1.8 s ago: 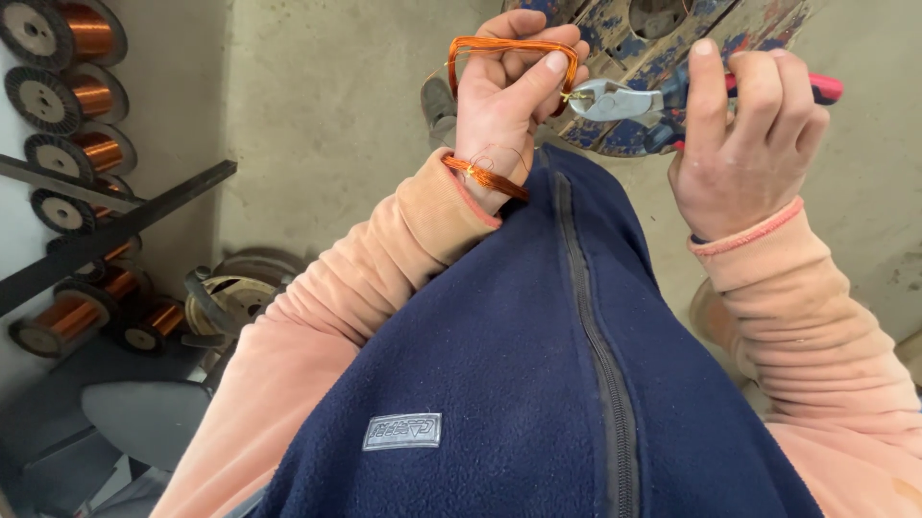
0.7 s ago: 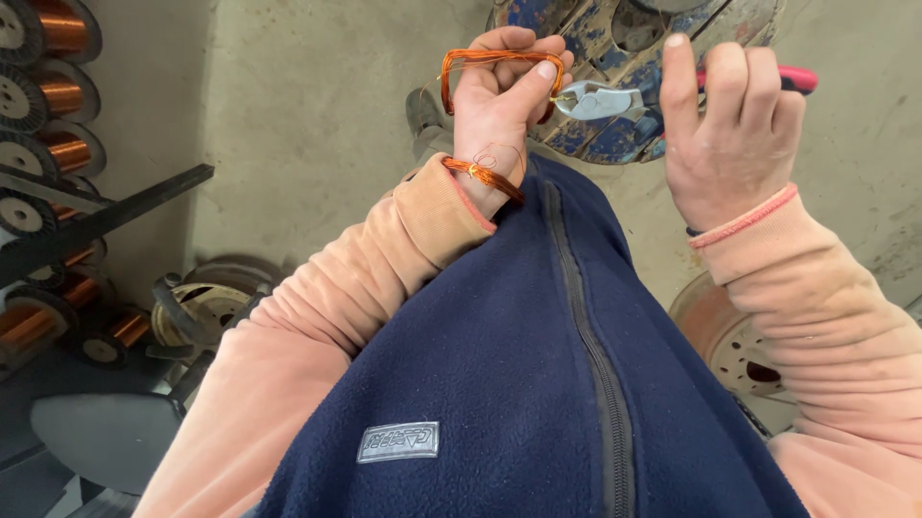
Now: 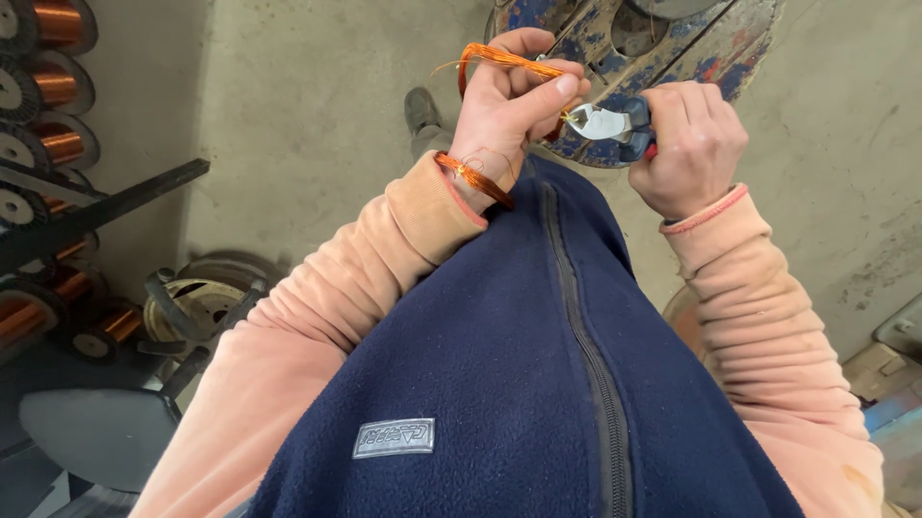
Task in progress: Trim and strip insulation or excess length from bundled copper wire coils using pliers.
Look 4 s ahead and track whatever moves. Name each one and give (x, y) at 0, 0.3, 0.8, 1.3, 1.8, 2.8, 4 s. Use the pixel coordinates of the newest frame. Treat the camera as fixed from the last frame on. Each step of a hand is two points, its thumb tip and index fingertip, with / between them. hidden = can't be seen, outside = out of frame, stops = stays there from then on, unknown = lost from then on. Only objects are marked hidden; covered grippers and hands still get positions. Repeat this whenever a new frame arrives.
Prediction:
copper wire coil: (511, 75) (519, 71) (517, 69) (549, 108) (538, 93) (489, 79) (487, 77)
red and blue handled cutting pliers: (634, 127) (628, 122) (642, 117) (689, 157) (692, 136) (621, 104) (619, 97)
left hand: (565, 79)/(546, 38) (571, 77)/(553, 25) (572, 83)/(557, 20) (606, 168)/(610, 79) (599, 136)/(593, 57) (544, 75)/(521, 44) (532, 62)/(513, 39)
right hand: (657, 132)/(650, 105) (642, 128)/(638, 100) (634, 105)/(657, 98) (695, 114)/(699, 127) (656, 91)/(694, 106) (617, 92)/(630, 65) (627, 77)/(636, 52)

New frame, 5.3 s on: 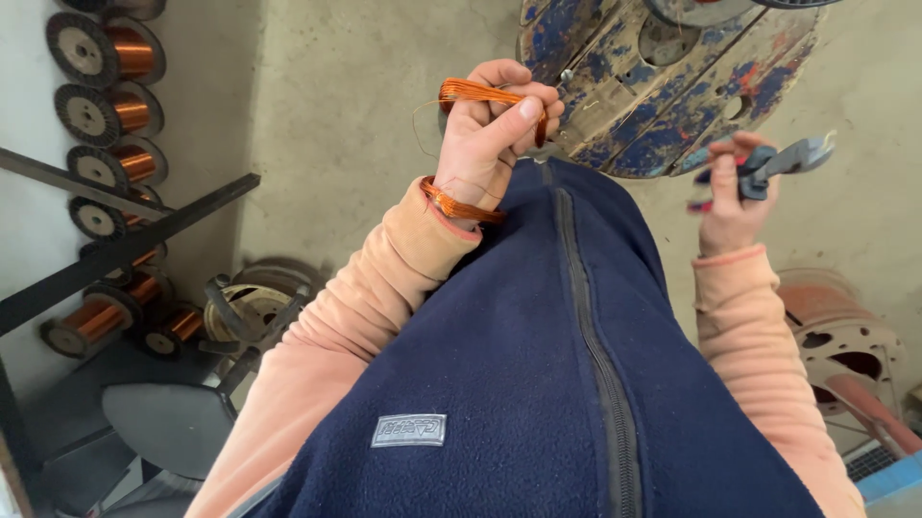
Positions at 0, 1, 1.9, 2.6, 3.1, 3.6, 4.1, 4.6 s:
copper wire coil: (493, 101) (469, 104) (421, 144) (433, 177) (395, 188) (412, 191) (402, 194) (366, 213)
red and blue handled cutting pliers: (758, 170) (733, 147) (635, 154) stops
left hand: (527, 103)/(520, 71) (516, 145)/(533, 120) (443, 157)/(488, 137) (451, 187)/(493, 149) (427, 212)/(444, 145) (436, 219)/(447, 190) (423, 217)/(448, 162) (401, 240)/(419, 173)
right hand: (722, 158)/(736, 146) (696, 170)/(756, 125) (483, 187)/(478, 153) (508, 231)/(496, 177) (470, 227)/(456, 183) (429, 195)/(421, 178) (593, 114)/(591, 128) (528, 166)/(517, 94)

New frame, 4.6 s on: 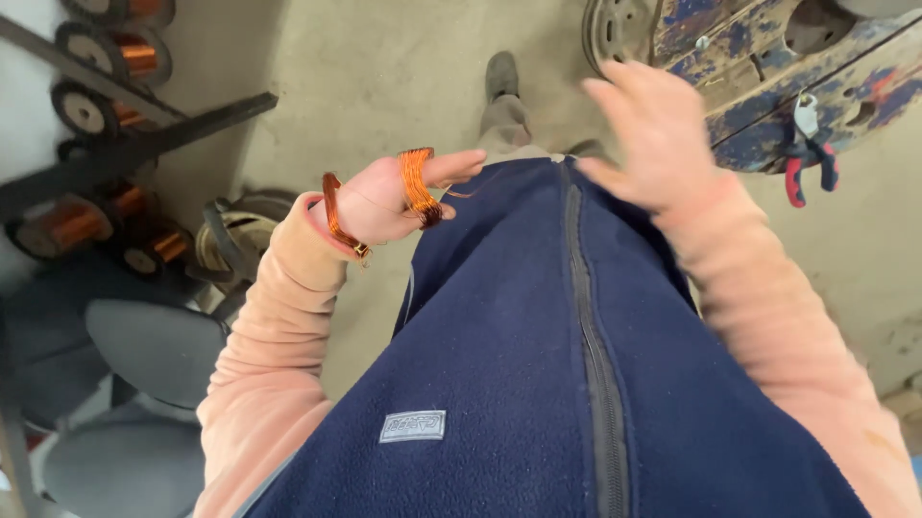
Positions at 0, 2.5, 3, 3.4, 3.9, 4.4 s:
copper wire coil: (419, 186) outside outside outside outside outside
left hand: (449, 217)/(480, 154) outside outside outside outside outside
right hand: (585, 160)/(591, 86) outside outside outside outside outside

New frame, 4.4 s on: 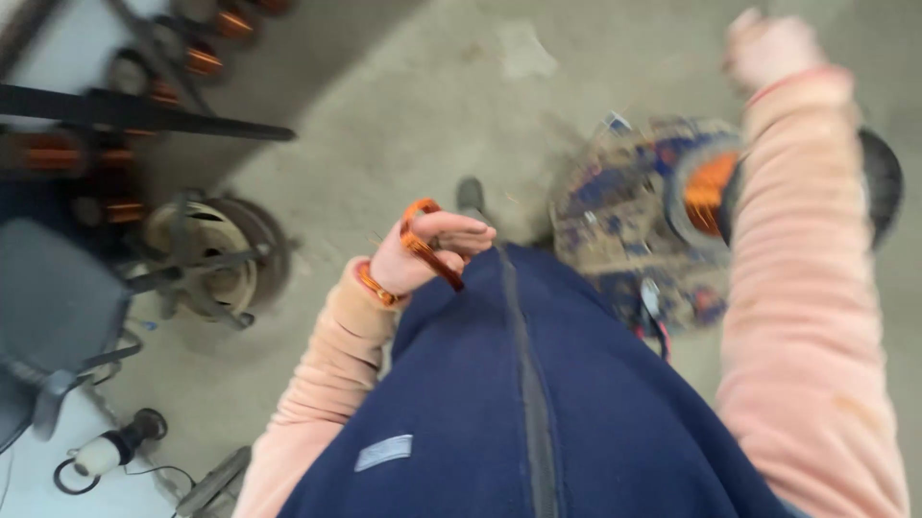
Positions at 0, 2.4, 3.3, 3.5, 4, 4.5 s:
copper wire coil: (428, 243) (499, 217) (500, 223) (496, 187) (554, 245) (478, 199)
left hand: (463, 265)/(484, 233) (516, 240)/(547, 213) (531, 242)/(557, 212) (523, 202)/(549, 171) (569, 278)/(606, 264) (501, 212)/(524, 182)
right hand: (741, 63)/(740, 64) (646, 238)/(649, 242) (726, 82)/(734, 89) (597, 253)/(598, 258) outside (629, 197)/(625, 202)

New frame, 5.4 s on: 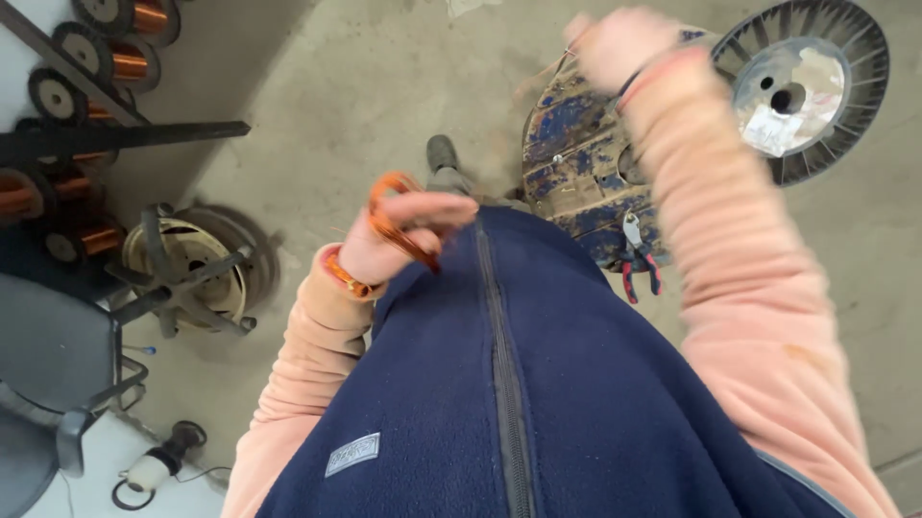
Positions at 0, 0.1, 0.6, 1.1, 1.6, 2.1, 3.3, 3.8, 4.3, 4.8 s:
copper wire coil: (399, 222) (381, 204) (490, 223) (284, 205) (399, 158) (398, 185) (333, 155) (509, 206) (453, 145) (395, 136)
left hand: (440, 243)/(463, 207) (420, 221)/(438, 181) (489, 249)/(543, 220) (309, 202)/(283, 136) (432, 185)/(451, 115) (436, 208)/(447, 142) (362, 159)/(343, 96) (498, 228)/(557, 209) (485, 164)/(490, 86) (426, 151)/(414, 71)

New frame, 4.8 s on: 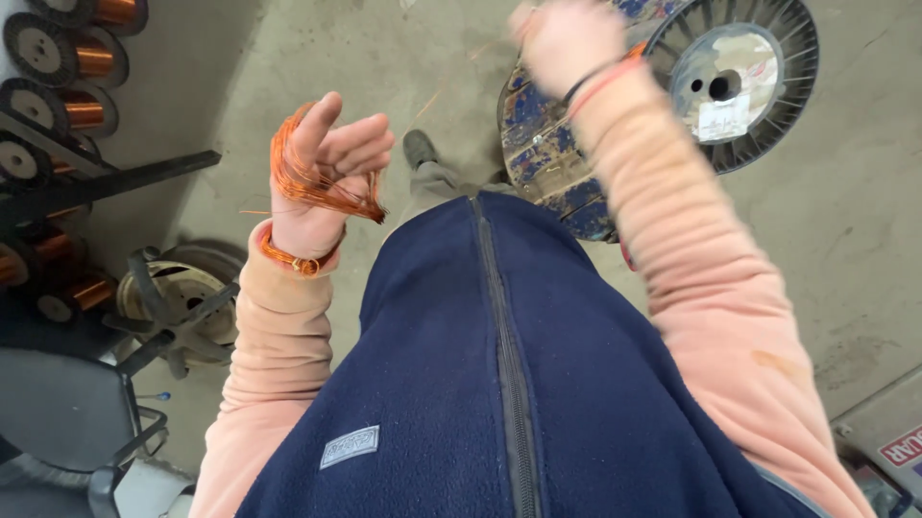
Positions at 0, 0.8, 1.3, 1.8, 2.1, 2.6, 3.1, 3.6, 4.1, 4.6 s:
copper wire coil: (323, 173) (470, 234) (414, 188) (350, 217) (287, 147) (454, 222) (264, 151) (462, 222) (368, 110) (365, 169)
left hand: (362, 181)/(330, 99) (480, 269)/(532, 222) (431, 218)/(457, 150) (391, 231)/(392, 165) (315, 145)/(298, 70) (442, 248)/(490, 233) (311, 148)/(258, 87) (442, 243)/(495, 245) (373, 131)/(384, 62) (374, 210)/(415, 156)
right hand: (531, 25)/(538, 33) (786, 45)/(798, 38) (826, 66)/(785, 91) (494, 18)/(511, 38) (577, 193)/(576, 190) outside (476, 58)/(480, 64) (774, 119)/(758, 122) unknown

